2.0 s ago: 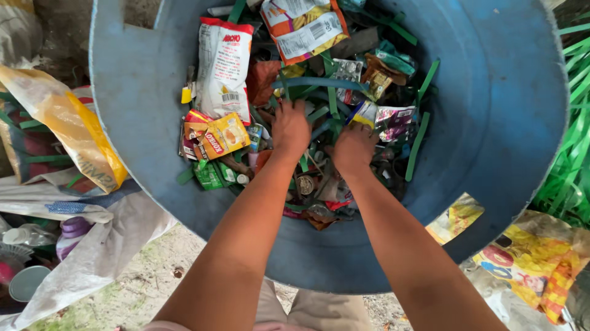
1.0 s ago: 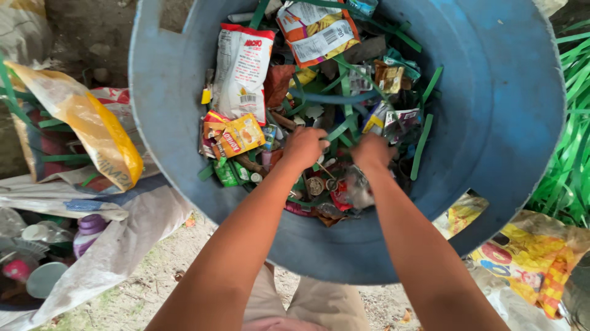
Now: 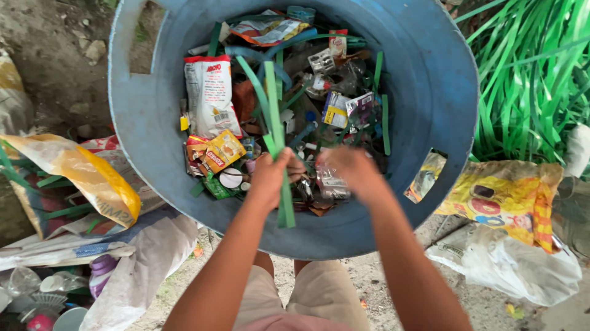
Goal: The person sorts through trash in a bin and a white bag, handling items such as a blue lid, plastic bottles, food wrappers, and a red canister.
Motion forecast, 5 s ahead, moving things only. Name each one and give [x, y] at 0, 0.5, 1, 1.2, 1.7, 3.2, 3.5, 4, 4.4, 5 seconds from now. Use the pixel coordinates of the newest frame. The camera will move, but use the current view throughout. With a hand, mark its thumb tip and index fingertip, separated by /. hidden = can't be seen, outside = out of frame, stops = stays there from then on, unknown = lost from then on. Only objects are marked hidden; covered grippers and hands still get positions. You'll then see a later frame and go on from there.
bunch of long green plastic straps: [276, 138] [286, 142] [298, 141] [307, 137] [325, 131] [167, 81] outside outside outside outside
bunch of short green plastic straps: [385, 125] [390, 108] [383, 114] [372, 111] [356, 122] [421, 127] [357, 137] outside outside outside
left hand: [287, 150]/[292, 157] [291, 146]/[301, 153] [309, 150]/[305, 161] [319, 147]/[319, 152] [328, 154]/[322, 144] [208, 82]/[222, 91] outside outside outside outside
right hand: [331, 160]/[326, 163] [377, 125]/[383, 117] [378, 127]/[384, 121] [371, 125]/[378, 116] [346, 142]/[342, 123] [402, 148]/[403, 140] [344, 161]/[343, 147] [19, 254]/[29, 229] outside outside

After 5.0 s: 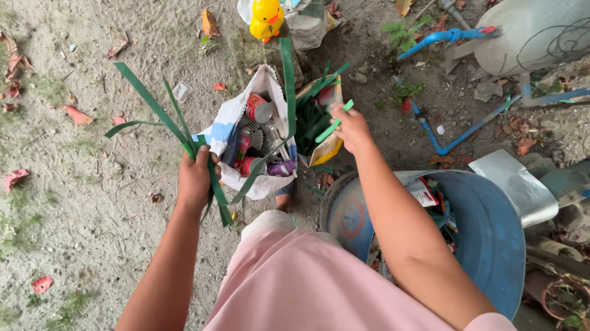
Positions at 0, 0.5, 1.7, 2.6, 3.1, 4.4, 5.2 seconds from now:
bunch of long green plastic straps: [195, 147] [275, 104] [353, 107] [330, 104] [349, 88] [378, 137] [378, 137]
handful of green plastic straps: hidden hidden hidden hidden hidden [426, 227] [456, 264]
blue hose piece: [460, 217] [460, 217] [460, 217] [460, 217] [460, 217] [460, 217] [504, 250]
left hand: [204, 146]/[208, 150] [289, 113]/[290, 119] [361, 112]/[360, 113] [324, 122]/[322, 108] [357, 103]/[354, 76] [420, 227]/[425, 217] [443, 266]/[434, 272]
right hand: [335, 109]/[335, 107] [362, 145]/[349, 133] [370, 134]/[378, 122] [379, 156]/[379, 153] [394, 189]/[391, 187] [424, 226]/[417, 227] [458, 286]/[461, 281]

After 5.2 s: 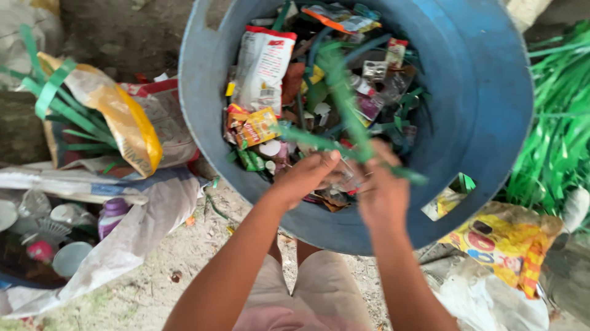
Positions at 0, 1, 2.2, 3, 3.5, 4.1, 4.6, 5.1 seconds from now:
handful of green plastic straps: [348, 129] [328, 120] [320, 116] [345, 133] [267, 134] [265, 130] [283, 139] [282, 137]
left hand: [333, 154]/[344, 160] [340, 118]/[348, 133] [335, 114]/[342, 127] [350, 138]/[356, 133] [282, 126]/[288, 133] [280, 126]/[292, 136] [302, 138]/[303, 142] [296, 140]/[301, 143]
right hand: [371, 160]/[371, 145] [386, 138]/[389, 127] [415, 95]/[422, 99] [360, 135]/[357, 133] [327, 151]/[317, 132] [333, 150]/[330, 142] [330, 146]/[335, 122] [315, 159]/[307, 153]

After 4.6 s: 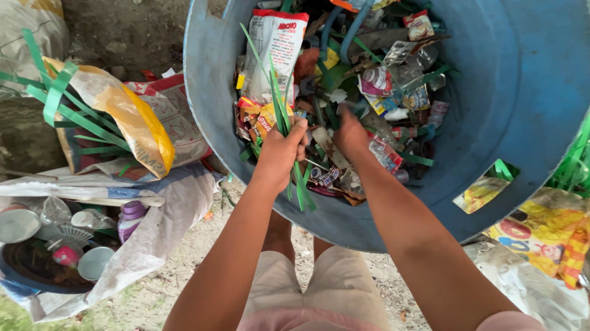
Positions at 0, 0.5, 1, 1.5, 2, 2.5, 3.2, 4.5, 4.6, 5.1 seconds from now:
handful of green plastic straps: [284, 124] [283, 123] [282, 124] [286, 119] [315, 127] [323, 120] [309, 124] outside outside [49, 132]
left hand: [304, 122]/[306, 127] [299, 125]/[304, 128] [299, 125]/[304, 128] [303, 120]/[310, 122] [334, 122]/[341, 128] [340, 119]/[343, 127] [324, 125]/[313, 126] outside outside [55, 144]/[22, 124]
right hand: [338, 131]/[342, 105] [321, 146]/[313, 140] [313, 167]/[307, 166] [335, 160]/[324, 150] [409, 156]/[417, 149] [484, 116]/[485, 116] [327, 158]/[331, 150] [32, 188]/[41, 168] [36, 185]/[45, 165] [78, 176]/[85, 158]

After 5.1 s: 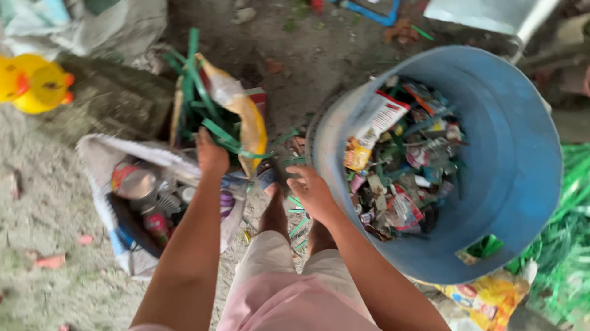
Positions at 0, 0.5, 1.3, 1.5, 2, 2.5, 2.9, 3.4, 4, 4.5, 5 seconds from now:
handful of green plastic straps: [219, 133] [203, 132] [193, 129] stops
green drink pouch: [403, 194] [403, 194] [403, 194] [403, 194] hidden hidden hidden hidden hidden [313, 157] [368, 185]
left hand: [220, 143]/[204, 123] [230, 151]/[204, 129] [378, 190]/[377, 190] [357, 188]/[349, 187] [352, 184]/[347, 183] [373, 180]/[366, 180] [386, 180]/[371, 175] [360, 185]/[357, 183] [357, 181]/[353, 180] [352, 178]/[351, 174] [395, 178]/[392, 176]
right hand: [290, 182]/[289, 170] [385, 193]/[379, 185] [391, 173]/[395, 168] [414, 175]/[414, 168] [406, 192]/[397, 184] [408, 195]/[398, 186] [405, 198]/[402, 185] [404, 197]/[405, 187] [398, 196]/[405, 185] [400, 195]/[402, 184] [409, 187]/[412, 181]

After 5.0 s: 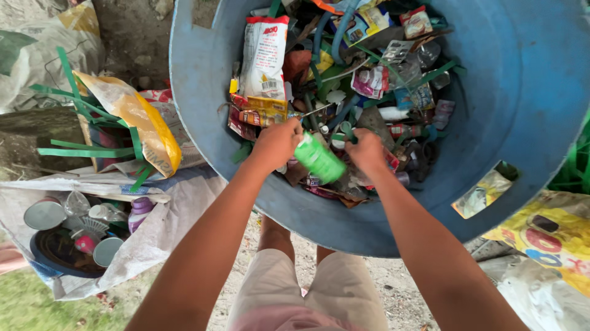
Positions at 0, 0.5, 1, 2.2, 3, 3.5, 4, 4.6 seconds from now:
small green strap scraps: [346, 135] [341, 152] [265, 144] [184, 193] outside hidden hidden hidden
green drink pouch: [319, 158] [305, 131] stops
yellow-orange snack wrapper: [260, 110] [260, 110] [260, 110] [260, 110] [260, 110] [260, 110] [260, 110] [252, 145]
left hand: [300, 138]/[296, 136] [330, 152]/[323, 136] [280, 139]/[285, 143] [205, 212]/[201, 186] outside outside [189, 150]/[186, 126] [172, 139]/[165, 114]
right hand: [347, 143]/[351, 135] [350, 167]/[346, 160] [354, 138]/[345, 129] [191, 196]/[191, 181] [142, 294]/[154, 275] [234, 236]/[237, 226] [247, 157]/[247, 123] [245, 144]/[250, 134]

